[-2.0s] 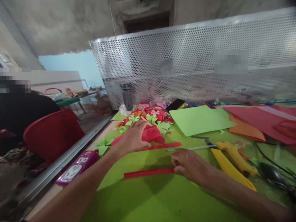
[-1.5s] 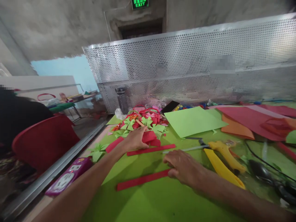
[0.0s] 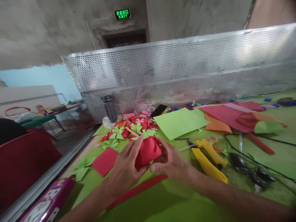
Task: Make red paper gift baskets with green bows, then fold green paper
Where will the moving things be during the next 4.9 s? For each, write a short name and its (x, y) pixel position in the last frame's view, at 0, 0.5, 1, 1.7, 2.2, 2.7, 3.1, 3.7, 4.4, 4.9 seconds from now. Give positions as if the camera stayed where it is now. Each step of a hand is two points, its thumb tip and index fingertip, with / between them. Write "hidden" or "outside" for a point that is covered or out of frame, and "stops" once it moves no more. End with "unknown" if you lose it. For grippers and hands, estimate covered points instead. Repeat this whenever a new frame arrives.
folded red paper basket: (149, 151) (153, 154) (153, 153) (152, 154) (150, 154) (145, 153) (146, 154) (147, 156) stops
left hand: (148, 163)/(142, 135) (152, 166)/(141, 138) (142, 160)/(145, 150) (139, 155)/(145, 154) (151, 161)/(153, 160) (146, 154)/(150, 163) (148, 157)/(149, 166) (148, 158)/(150, 168) (152, 170)/(154, 167) (153, 168)/(154, 169)
right hand: (151, 167)/(149, 144) (151, 164)/(153, 148) (153, 163)/(152, 152) (154, 163)/(151, 151) (153, 161)/(150, 154) (155, 159)/(157, 166) (158, 162)/(161, 171) (160, 166)/(163, 173) (161, 164)/(164, 173) (157, 162)/(162, 173)

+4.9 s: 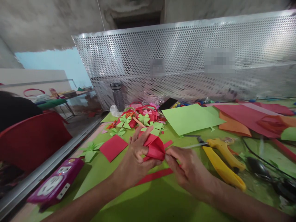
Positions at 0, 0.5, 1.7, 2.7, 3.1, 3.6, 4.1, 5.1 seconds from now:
folded red paper basket: (155, 149) (157, 151) (158, 148) (157, 153) (150, 146) (127, 141) (129, 143) (135, 150)
long red paper strip: (149, 178) (149, 178) (149, 178) (149, 178) (149, 178) (138, 182) (135, 179) (169, 130)
left hand: (162, 160)/(163, 162) (163, 159)/(163, 167) (159, 158)/(160, 156) (155, 143)/(156, 141) (149, 137)/(150, 135) (126, 135)/(125, 132) (126, 135)/(129, 132) (132, 145)/(130, 144)
right hand: (167, 156)/(172, 167) (168, 156)/(176, 166) (168, 150)/(172, 161) (210, 139)/(213, 145) (205, 150)/(209, 152) (178, 170)/(180, 173) (178, 170)/(178, 174) (172, 154)/(176, 157)

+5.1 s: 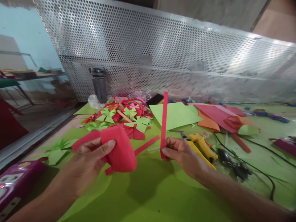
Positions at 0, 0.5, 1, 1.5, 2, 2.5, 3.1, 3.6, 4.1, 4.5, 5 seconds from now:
folded red paper basket: (119, 148) (128, 154) (122, 151) (125, 156) (136, 167) (144, 161) (140, 150) (143, 150) (144, 150) (141, 150) (153, 161)
long red paper strip: (165, 125) (181, 126) (154, 118) (169, 133) (180, 131) (212, 134) (230, 141) (237, 154) (249, 128) (194, 122) (144, 125)
left hand: (117, 142)/(114, 141) (132, 157)/(134, 153) (124, 156)/(129, 147) (125, 163)/(128, 163) (135, 175)/(138, 178) (146, 163)/(144, 171) (139, 153)/(131, 164) (140, 155)/(131, 165) (143, 156)/(131, 166) (138, 156)/(131, 165) (146, 169)/(144, 170)
right hand: (160, 150)/(163, 153) (157, 146)/(157, 150) (165, 144)/(167, 148) (180, 127)/(179, 130) (174, 128)/(170, 131) (158, 131)/(158, 137) (163, 136)/(164, 138) (164, 140)/(163, 142) (167, 136)/(164, 140) (171, 130)/(172, 137) (175, 141)/(170, 142)

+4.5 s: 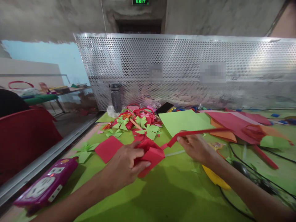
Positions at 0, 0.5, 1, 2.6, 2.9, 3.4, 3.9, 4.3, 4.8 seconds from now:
folded red paper basket: (151, 155) (161, 166) (157, 166) (132, 136) (145, 149) (155, 161) (141, 151) (150, 158) (150, 158)
long red paper strip: (199, 132) (154, 133) (162, 149) (160, 119) (179, 129) (183, 132) (190, 130) (175, 132) (183, 135)
left hand: (149, 161)/(142, 168) (155, 172)/(153, 174) (151, 170)/(150, 171) (126, 132)/(126, 131) (141, 142)/(136, 145) (150, 155)/(148, 160) (136, 153)/(125, 160) (144, 162)/(137, 170) (146, 163)/(153, 163)
right hand: (180, 138)/(181, 146) (184, 149)/(180, 150) (186, 150)/(182, 151) (180, 132)/(178, 136) (162, 146)/(149, 154) (162, 145)/(158, 155) (172, 141)/(174, 152) (166, 150)/(167, 157) (173, 151)/(165, 154)

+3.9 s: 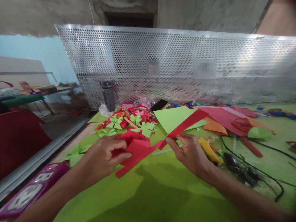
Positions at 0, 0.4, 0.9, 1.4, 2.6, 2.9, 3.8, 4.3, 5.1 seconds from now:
folded red paper basket: (136, 150) (145, 156) (145, 156) (142, 155) (144, 155) (145, 152) (144, 154) (146, 154) (148, 157)
long red paper strip: (184, 126) (170, 129) (176, 132) (164, 141) (166, 139) (165, 139) (205, 134) (204, 135) (209, 160)
left hand: (131, 152)/(119, 161) (139, 161)/(132, 170) (141, 161)/(149, 161) (149, 173)/(143, 145) (145, 169)/(145, 159) (139, 163)/(144, 171) (138, 157)/(142, 163) (139, 158)/(144, 162) (147, 166)/(148, 161)
right hand: (166, 138)/(169, 148) (161, 147)/(162, 154) (167, 148)/(160, 152) (157, 155)/(151, 156) (156, 157)/(153, 160) (156, 156)/(152, 157) (171, 144)/(170, 151) (161, 156)/(160, 157) (150, 169)/(161, 184)

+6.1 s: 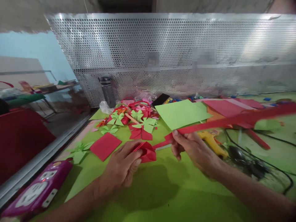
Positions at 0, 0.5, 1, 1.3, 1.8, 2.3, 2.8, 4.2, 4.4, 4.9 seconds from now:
folded red paper basket: (146, 152) (141, 148) (139, 146) (141, 146) (141, 146) (141, 146) (142, 147) stops
long red paper strip: (227, 121) (171, 144) stops
yellow hot glue gun: (210, 141) (210, 141) (207, 137) (207, 138) (213, 128) (232, 103) (192, 134) (172, 129) (169, 130) (168, 132)
left hand: (139, 159)/(147, 152) (132, 153)/(140, 146) (131, 151)/(138, 145) (132, 151)/(139, 147) (132, 152)/(139, 146) (132, 152)/(140, 147) (134, 153)/(142, 147) (134, 155)/(143, 150) (134, 156)/(142, 150) (133, 154)/(141, 149)
right hand: (169, 134)/(172, 154) (183, 145)/(187, 145) (205, 142)/(207, 133) (206, 143)/(208, 134) (215, 135)/(216, 125) (222, 112)/(226, 106) (187, 137)/(188, 140) (175, 138)/(170, 127) (172, 139)/(167, 129) (166, 140)/(167, 133)

